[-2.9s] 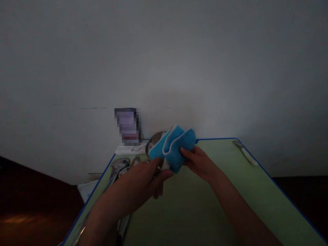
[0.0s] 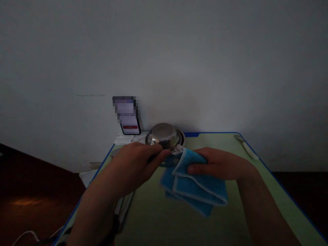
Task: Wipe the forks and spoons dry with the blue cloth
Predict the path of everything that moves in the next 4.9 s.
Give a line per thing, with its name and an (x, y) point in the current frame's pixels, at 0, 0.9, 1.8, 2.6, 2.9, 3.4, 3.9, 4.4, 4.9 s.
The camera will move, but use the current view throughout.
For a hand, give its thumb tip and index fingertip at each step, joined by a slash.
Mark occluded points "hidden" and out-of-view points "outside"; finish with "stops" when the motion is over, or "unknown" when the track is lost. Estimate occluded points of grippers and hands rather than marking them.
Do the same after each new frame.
blue cloth: (193, 180) (199, 179) (211, 179) (208, 182) (207, 180) (196, 185) (204, 178) (210, 174) (206, 175)
fork with white handle: (173, 154) (178, 154) (185, 159) (181, 164) (179, 164) (179, 159) (178, 158) (180, 153) (181, 156)
left hand: (170, 154)/(164, 160) (178, 157)/(171, 170) (180, 166)/(183, 150) (180, 170)/(184, 161) (176, 172)/(174, 161) (182, 166)/(168, 177) (173, 161)/(166, 164) (172, 163)/(170, 151) (168, 161)/(164, 166)
right hand: (188, 174)/(185, 174) (187, 170)/(187, 171) (200, 164)/(198, 167) (197, 173)/(190, 171) (198, 172)/(192, 172) (187, 181)/(180, 173) (195, 165)/(193, 169) (197, 155)/(202, 164) (196, 167)/(189, 162)

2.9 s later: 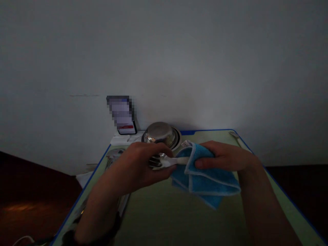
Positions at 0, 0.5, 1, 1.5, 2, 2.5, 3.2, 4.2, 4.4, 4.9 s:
blue cloth: (205, 175) (194, 180) (202, 173) (208, 169) (204, 170) (207, 173) (208, 174) (209, 172) (208, 172) (204, 176)
fork with white handle: (177, 161) (177, 156) (176, 155) (178, 150) (180, 153) (182, 155) stops
left hand: (174, 168)/(172, 158) (181, 163)/(166, 174) (171, 158)/(165, 161) (170, 160)/(168, 149) (166, 158)/(162, 164) (161, 157)/(160, 157) (164, 156)/(163, 156) (169, 157)/(162, 159) (171, 159)/(160, 161) (175, 160)/(169, 159)
right hand: (197, 168)/(190, 168) (185, 177)/(178, 170) (193, 161)/(191, 165) (195, 151)/(200, 160) (195, 163)/(188, 159) (197, 164)/(194, 164) (195, 161)/(197, 165) (195, 163)/(195, 165) (195, 164)/(194, 165) (191, 167)/(193, 170)

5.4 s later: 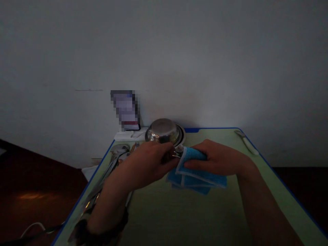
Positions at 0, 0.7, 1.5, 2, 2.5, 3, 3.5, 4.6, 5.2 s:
blue cloth: (195, 171) (202, 167) (203, 169) (203, 169) (201, 169) (203, 174) (198, 174) (204, 172) (203, 168)
fork with white handle: (178, 154) (177, 153) (181, 159) (181, 159) (180, 154) (179, 158) (175, 159) (181, 159) (179, 145)
left hand: (178, 161)/(170, 160) (173, 153)/(168, 162) (175, 166)/(175, 153) (175, 168)/(175, 155) (170, 161)/(173, 150) (172, 163)/(173, 154) (174, 167)/(179, 155) (174, 157)/(175, 160) (156, 139)/(162, 129)
right hand: (186, 167)/(192, 170) (193, 162)/(191, 161) (191, 167)/(190, 161) (190, 168)/(187, 161) (193, 164)/(188, 162) (191, 166)/(194, 168) (187, 166)/(189, 169) (196, 166)/(192, 164) (198, 162)/(195, 161)

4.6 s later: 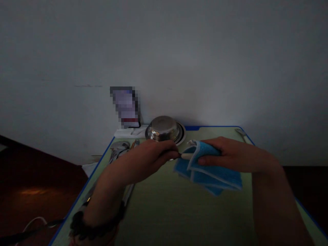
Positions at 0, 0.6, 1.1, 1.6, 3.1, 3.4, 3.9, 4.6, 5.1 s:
blue cloth: (208, 169) (207, 165) (216, 172) (203, 174) (187, 138) (189, 150) (198, 146) (181, 158) (185, 163)
fork with white handle: (183, 156) (182, 141) (184, 146) (180, 151) (168, 142) (167, 146) (166, 153) (156, 149) (154, 146)
left hand: (176, 154)/(177, 157) (158, 135)/(164, 125) (167, 152)/(171, 136) (185, 163)/(190, 146) (160, 149)/(157, 155) (168, 151)/(166, 151) (165, 155)/(165, 157) (171, 151)/(171, 156) (172, 146)/(172, 152)
right hand: (199, 163)/(195, 161) (202, 159)/(198, 157) (202, 159)/(203, 162) (190, 159)/(188, 162) (188, 134)/(185, 132) (187, 147)/(186, 143) (209, 132)/(212, 149) (183, 151)/(176, 145) (187, 148)/(179, 156)

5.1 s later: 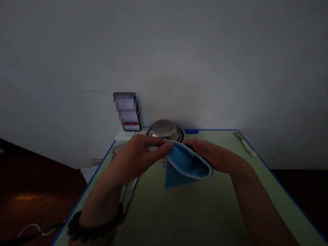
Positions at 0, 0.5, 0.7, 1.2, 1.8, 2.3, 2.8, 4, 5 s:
blue cloth: (184, 164) (182, 151) (173, 157) (178, 153) (189, 154) (188, 141) (184, 165) (192, 161) (200, 171)
fork with white handle: (156, 148) (161, 153) (161, 150) (161, 149) (166, 170) (170, 152) (165, 150) (170, 147) (168, 158)
left hand: (172, 148)/(172, 154) (166, 141)/(164, 153) (166, 138)/(165, 151) (167, 136)/(165, 149) (164, 144)/(162, 163) (163, 139)/(164, 153) (166, 136)/(166, 147) (166, 133)/(169, 143) (168, 162)/(166, 166)
right hand: (186, 150)/(179, 158) (187, 146)/(179, 144) (179, 157)/(168, 152) (180, 173)/(169, 139) (197, 141)/(192, 144) (199, 141)/(190, 136) (197, 160)/(186, 167) (182, 155)/(179, 142) (188, 156)/(184, 156)

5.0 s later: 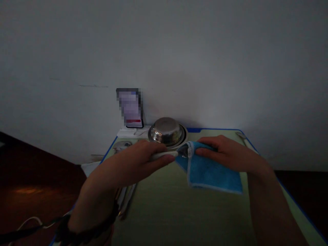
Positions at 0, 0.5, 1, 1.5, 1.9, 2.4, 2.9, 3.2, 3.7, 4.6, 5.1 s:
blue cloth: (209, 168) (202, 163) (199, 162) (200, 165) (205, 173) (212, 168) (210, 167) (203, 165) (207, 169) (203, 164) (207, 165)
fork with white handle: (175, 153) (177, 156) (174, 157) (179, 154) (181, 156) (179, 154) (180, 156) (178, 159) (178, 156) stops
left hand: (177, 158)/(173, 161) (180, 159)/(174, 164) (177, 159)/(173, 163) (183, 156)/(175, 163) (185, 160)/(174, 168) (181, 158)/(177, 163) (181, 163)/(175, 165) (180, 165)/(176, 166) (180, 162)/(173, 163) (180, 160)/(174, 160) (181, 161)/(176, 162)
right hand: (197, 152)/(192, 152) (196, 149)/(203, 160) (198, 149)/(202, 160) (189, 169)/(182, 150) (190, 163)/(191, 166) (197, 155)/(190, 153) (196, 153)/(192, 156) (192, 153)/(190, 159) (196, 158)/(189, 148) (192, 159)/(184, 150) (193, 151)/(189, 153)

